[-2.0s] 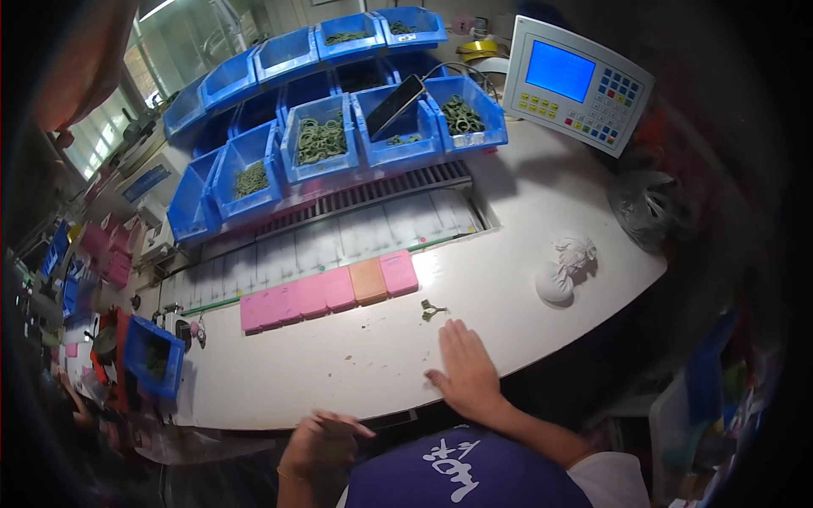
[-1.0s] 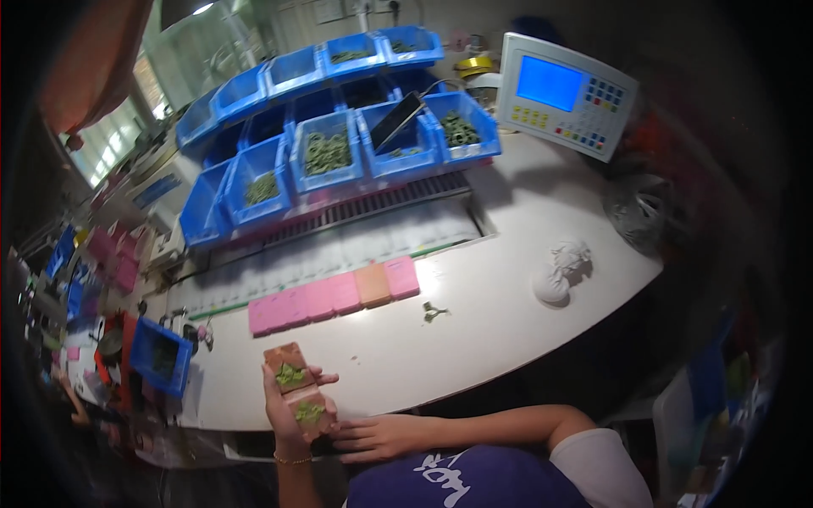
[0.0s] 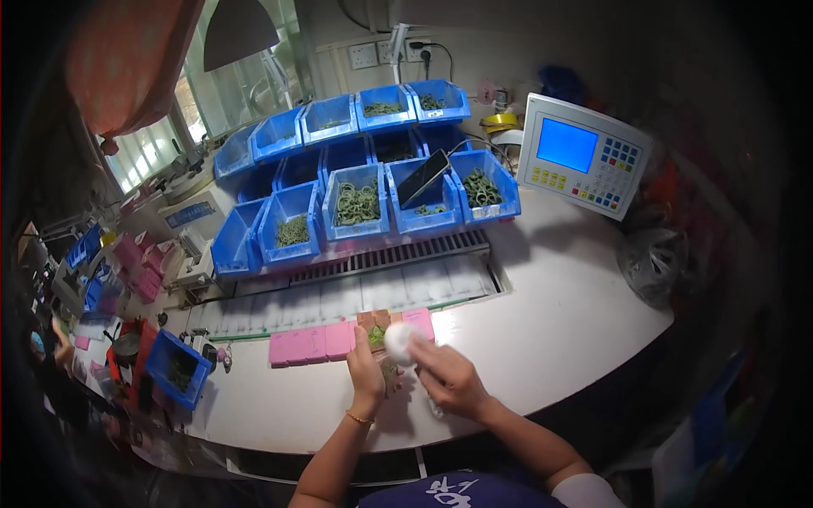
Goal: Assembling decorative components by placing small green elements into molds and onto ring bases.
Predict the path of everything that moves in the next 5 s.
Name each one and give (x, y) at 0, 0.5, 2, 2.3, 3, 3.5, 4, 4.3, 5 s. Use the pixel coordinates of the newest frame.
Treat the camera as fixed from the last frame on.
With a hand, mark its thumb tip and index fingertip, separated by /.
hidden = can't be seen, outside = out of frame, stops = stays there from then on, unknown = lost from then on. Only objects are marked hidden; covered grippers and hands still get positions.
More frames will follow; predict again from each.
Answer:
orange mold: (379, 340) (366, 346) (350, 399) (343, 360) (341, 290) (274, 298) stops
white knotted cloth pouch: (409, 347) (502, 312) (508, 323) stops
pink mold: (420, 323) (420, 323) (420, 323) (420, 323) (420, 323) (419, 325) (401, 382) (411, 391) (400, 393)
left hand: (352, 326)/(387, 330) (323, 337)/(349, 331) (346, 410)/(324, 393) (349, 374)/(328, 360) (369, 315)/(353, 307) (402, 386)/(404, 381) (424, 403)/(405, 375) (425, 410)/(409, 375) (381, 409)/(365, 385)
right hand: (423, 374)/(410, 344) (467, 333)/(466, 307) (613, 183)/(624, 181) (602, 215)/(625, 200) (458, 362)/(460, 359) (428, 339)/(430, 301) (414, 421)/(393, 385) (417, 400)/(407, 379) (426, 383)/(424, 372)

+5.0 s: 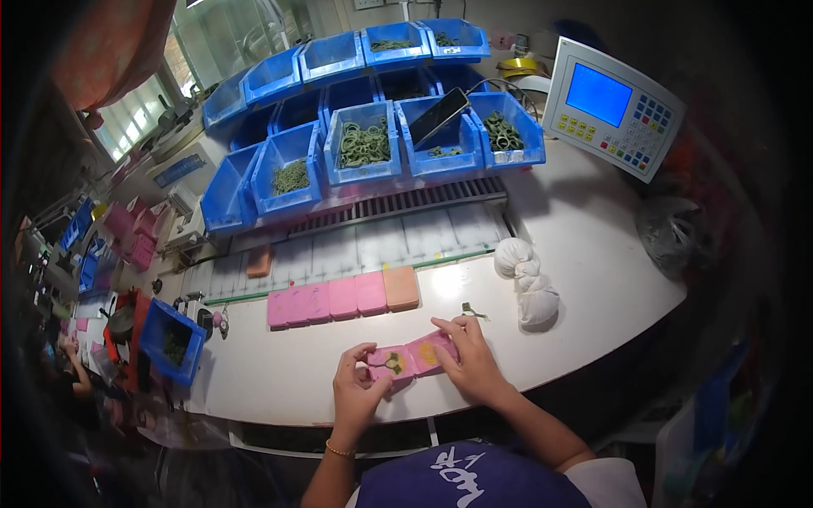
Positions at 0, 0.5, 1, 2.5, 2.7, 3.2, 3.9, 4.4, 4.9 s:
white knotted cloth pouch: (528, 283) (528, 283) (528, 283) (417, 295) (421, 296) (525, 286) (550, 286) stops
pink mold: (412, 358) (424, 352) (415, 364) (401, 347) (403, 345) (360, 308) (421, 385) (368, 339) (312, 255)
small green forked piece: (389, 363) (404, 342) (418, 322) hidden hidden (417, 323) (417, 323) (417, 321) (426, 317)
left hand: (390, 376)/(373, 348) (429, 369)/(421, 337) (410, 378)/(386, 347) (359, 294)/(402, 293) (360, 293)/(404, 293) (342, 291)/(380, 286) (444, 391)/(457, 378) (384, 333)/(384, 322) (360, 276)/(337, 264)
right hand: (440, 346)/(437, 334) (432, 356)/(435, 346) (427, 333)/(429, 329) (426, 331)/(405, 306) (431, 332)/(410, 306) (533, 314)/(520, 289) (448, 369)/(445, 360) (439, 340)/(438, 329) (437, 329)/(442, 323)

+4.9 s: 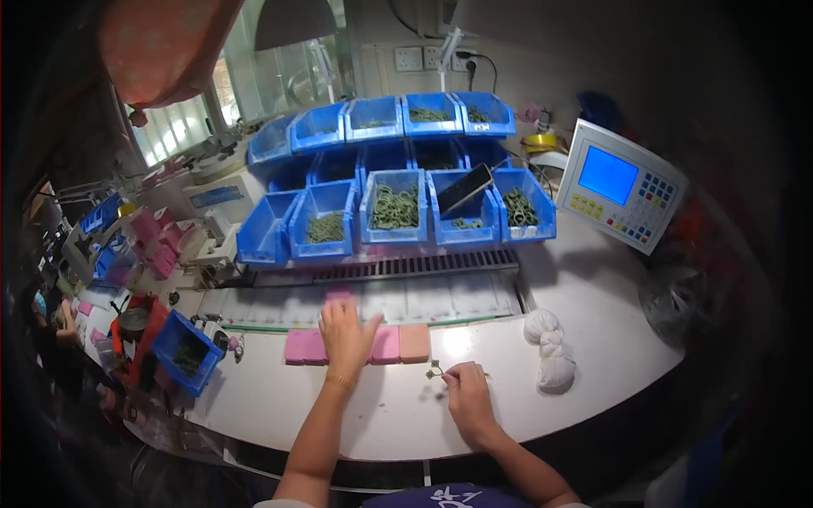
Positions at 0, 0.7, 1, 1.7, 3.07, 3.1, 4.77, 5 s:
pink mold: (338, 301) (230, 301) stops
small green forked piece: (434, 370) (435, 399) (435, 415) (444, 400) (433, 407) (432, 407) (426, 431) (426, 432)
left hand: (378, 326)/(356, 312) (432, 415)/(439, 418) (423, 418)/(438, 419) (428, 446)/(430, 445) (429, 414)/(432, 406) (427, 414)/(430, 407) (422, 427)/(420, 435) (422, 427)/(421, 436)
right hand: (443, 381)/(448, 376) (436, 402)/(431, 401) (437, 399)/(426, 402) (436, 410)/(431, 406) (434, 423)/(437, 419) (435, 424)/(439, 420) stops

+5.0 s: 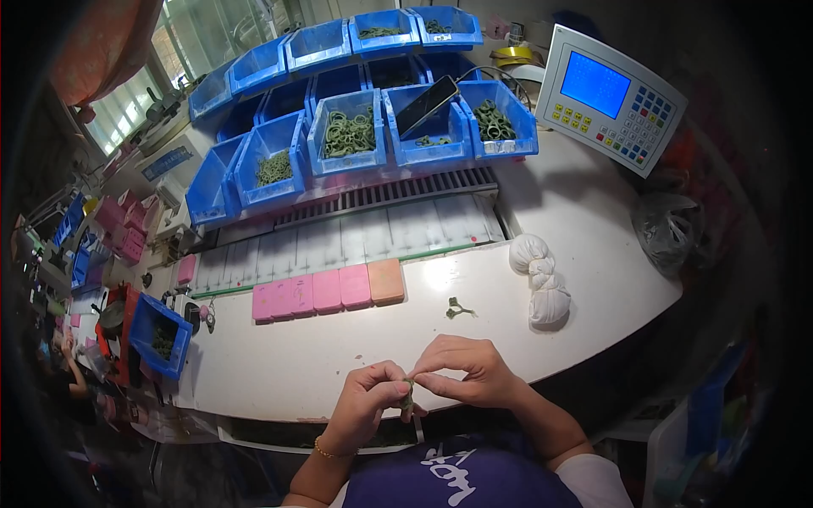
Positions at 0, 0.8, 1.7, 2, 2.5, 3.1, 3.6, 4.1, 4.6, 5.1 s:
small green forked piece: (457, 307) (457, 307) (462, 312) (455, 306) (441, 313) (416, 334) (430, 358) (427, 358) (384, 360) (437, 343)
small green forked piece: (406, 390) (408, 395) (375, 366) (359, 352) (359, 349) (482, 314) stops
left hand: (403, 382)/(403, 392) (403, 386)/(406, 394) (377, 368)/(378, 372) (357, 354)/(353, 356) (356, 348)/(353, 347) (425, 354)/(433, 343) (420, 368)/(432, 365) (422, 372)/(429, 368) (386, 412)/(387, 407) (362, 429)/(362, 426)
right hand: (422, 383)/(415, 375) (423, 384)/(418, 380) (479, 328)/(476, 323) (473, 323)/(477, 314) (467, 310)/(471, 300) (435, 342)/(435, 339) (429, 353)/(423, 356) (429, 358)/(425, 360) (385, 370)/(390, 362) (393, 364)/(382, 353)

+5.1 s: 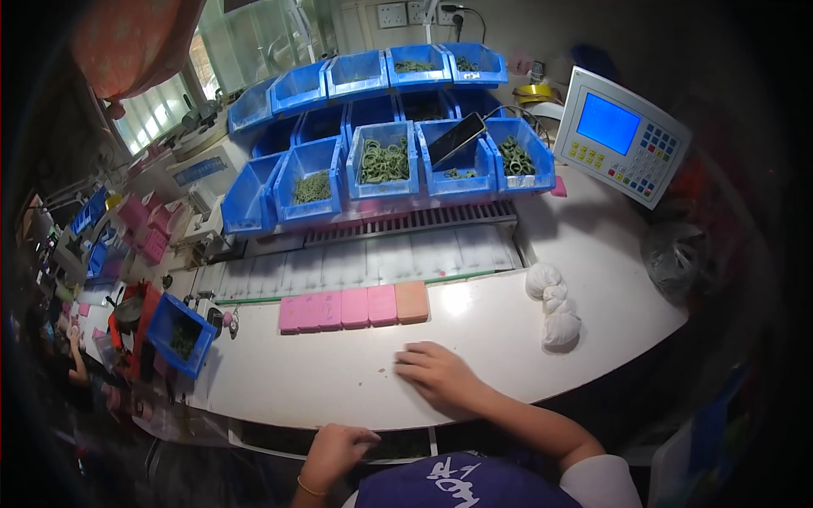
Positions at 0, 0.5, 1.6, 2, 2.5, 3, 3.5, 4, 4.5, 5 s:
white knotted cloth pouch: (554, 305) (554, 305) (554, 305) (554, 305) (554, 305) (554, 305) (554, 305) (554, 305) (550, 293) (442, 337)
orange mold: (412, 301) (419, 311) (422, 375) (425, 370) (440, 364) (440, 370) (433, 370) (411, 382) (403, 346) (420, 363)
small green forked piece: (456, 360) (504, 344) stops
small green forked piece: hidden hidden (414, 374) (412, 367) (429, 369) (445, 370) (446, 349) (445, 331) stops
left hand: (377, 440)/(377, 437) (434, 333)/(415, 294) (418, 385)/(399, 356) (410, 380)/(399, 348) (447, 379)/(440, 352) (437, 380)/(429, 350) (421, 378)/(405, 346) (403, 384)/(394, 344) (367, 308)/(413, 316) (394, 306)/(427, 310)
right hand: (412, 379)/(403, 369) (467, 378)/(464, 366) (446, 363)/(430, 353) (449, 368)/(449, 348) (445, 370)/(450, 363) (450, 364)/(454, 364) (452, 352)/(454, 352) (429, 386)/(434, 360) (541, 301)/(546, 279) (460, 363)/(436, 345)

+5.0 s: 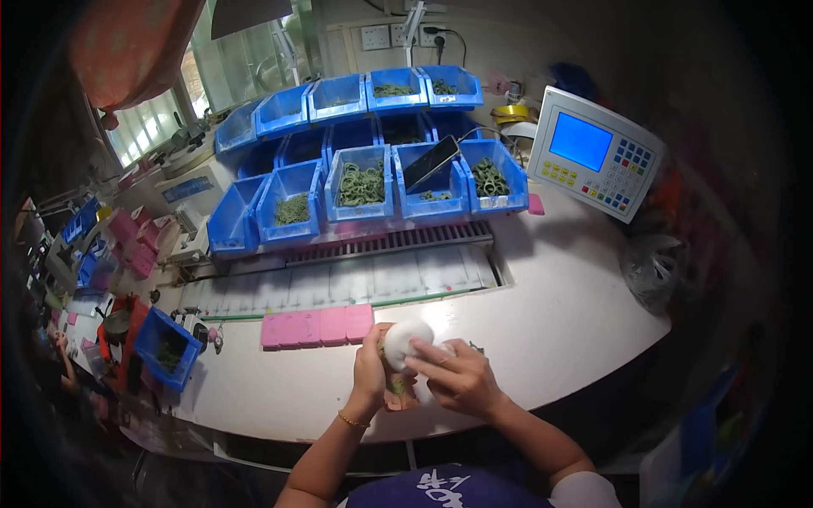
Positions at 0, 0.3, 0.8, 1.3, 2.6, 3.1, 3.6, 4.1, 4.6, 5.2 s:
white knotted cloth pouch: (414, 349) (424, 344) (532, 321) (538, 315) stops
orange mold: (395, 375) (387, 355) (383, 347) (427, 388) (277, 273) (401, 369) (340, 316) (288, 274) stops
pink mold: (360, 321) (360, 321) (360, 321) (360, 321) (360, 321) (360, 321) (360, 321) (360, 321) (382, 348) (403, 379)
left hand: (369, 321)/(402, 324) (368, 321)/(403, 330) (365, 343)/(392, 341) (430, 408)/(437, 396) (301, 279)/(294, 275) (390, 380)/(397, 351) (362, 328)/(350, 316) (342, 296)/(310, 275) (392, 360)/(369, 335) (415, 402)/(399, 369)
right hand: (434, 374)/(409, 357) (441, 376)/(419, 353) (501, 337)/(498, 316) (432, 381)/(426, 375) (428, 382)/(425, 371) (403, 391)/(400, 355) (413, 391)/(423, 347) (419, 397)/(414, 384) (425, 387)/(419, 375) (415, 384)/(399, 372)

